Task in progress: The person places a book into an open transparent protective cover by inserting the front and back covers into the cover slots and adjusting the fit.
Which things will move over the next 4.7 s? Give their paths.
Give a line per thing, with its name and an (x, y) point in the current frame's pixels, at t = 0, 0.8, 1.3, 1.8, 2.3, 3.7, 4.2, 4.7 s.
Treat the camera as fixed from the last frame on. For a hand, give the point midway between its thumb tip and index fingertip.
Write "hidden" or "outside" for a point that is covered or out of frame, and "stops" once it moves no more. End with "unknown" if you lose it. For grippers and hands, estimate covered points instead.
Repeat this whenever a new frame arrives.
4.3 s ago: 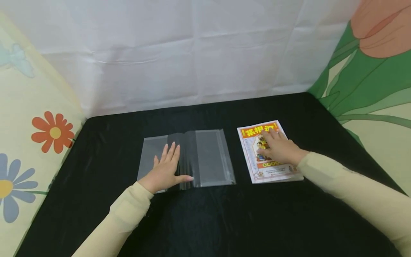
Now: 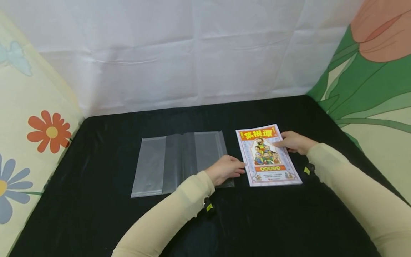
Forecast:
colorful illustrated paperback book: (267, 155) (268, 155) (268, 153) (267, 154) (263, 152) (249, 150) (246, 151) (241, 151)
left hand: (254, 166) (261, 162) (260, 159) (258, 159) (254, 158) (238, 155) (236, 155) (230, 155)
right hand: (283, 143) (283, 143) (284, 143) (284, 140) (283, 139) (271, 132) (271, 134) (267, 133)

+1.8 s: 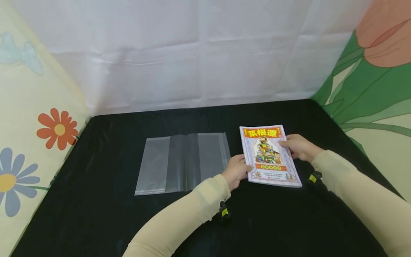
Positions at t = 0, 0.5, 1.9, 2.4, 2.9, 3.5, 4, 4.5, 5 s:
colorful illustrated paperback book: (270, 156) (266, 154) (252, 152) (249, 152) (244, 152) (241, 150) (236, 153) (229, 151) (225, 151)
left hand: (261, 161) (257, 159) (240, 156) (238, 156) (233, 156) (229, 157) (224, 158) (218, 159) (213, 160)
right hand: (287, 143) (286, 141) (274, 134) (275, 136) (270, 135) (266, 131) (260, 135) (253, 135) (249, 135)

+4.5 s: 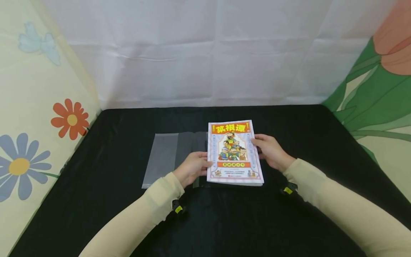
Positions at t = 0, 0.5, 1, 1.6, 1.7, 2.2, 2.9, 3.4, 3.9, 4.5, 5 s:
colorful illustrated paperback book: (233, 151) (229, 151) (224, 153) (219, 156) stops
left hand: (221, 158) (217, 159) (212, 161) (209, 162) (209, 162) (207, 163) (204, 160) (206, 161) (207, 162) (207, 163) (198, 157)
right hand: (259, 137) (255, 136) (250, 138) (244, 144) (244, 145) (242, 147) (241, 148) (241, 148) (241, 148) (238, 148) (237, 149)

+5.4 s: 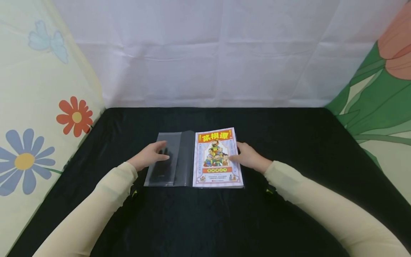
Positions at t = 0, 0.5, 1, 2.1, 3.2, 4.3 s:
left hand: (176, 149) (172, 156) stops
right hand: (237, 152) (236, 154) (236, 152) (221, 130) (206, 146) (195, 154)

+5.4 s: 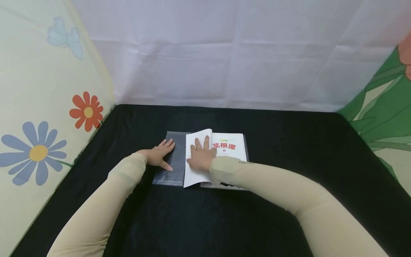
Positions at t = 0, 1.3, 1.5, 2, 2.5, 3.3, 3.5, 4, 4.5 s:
colorful illustrated paperback book: (217, 158) (215, 158) (215, 158) (212, 158) (212, 158) (211, 158) stops
right hand: (198, 152) (195, 151) (194, 151) (194, 145) (195, 147) (197, 150) (195, 150) (200, 144) (201, 144)

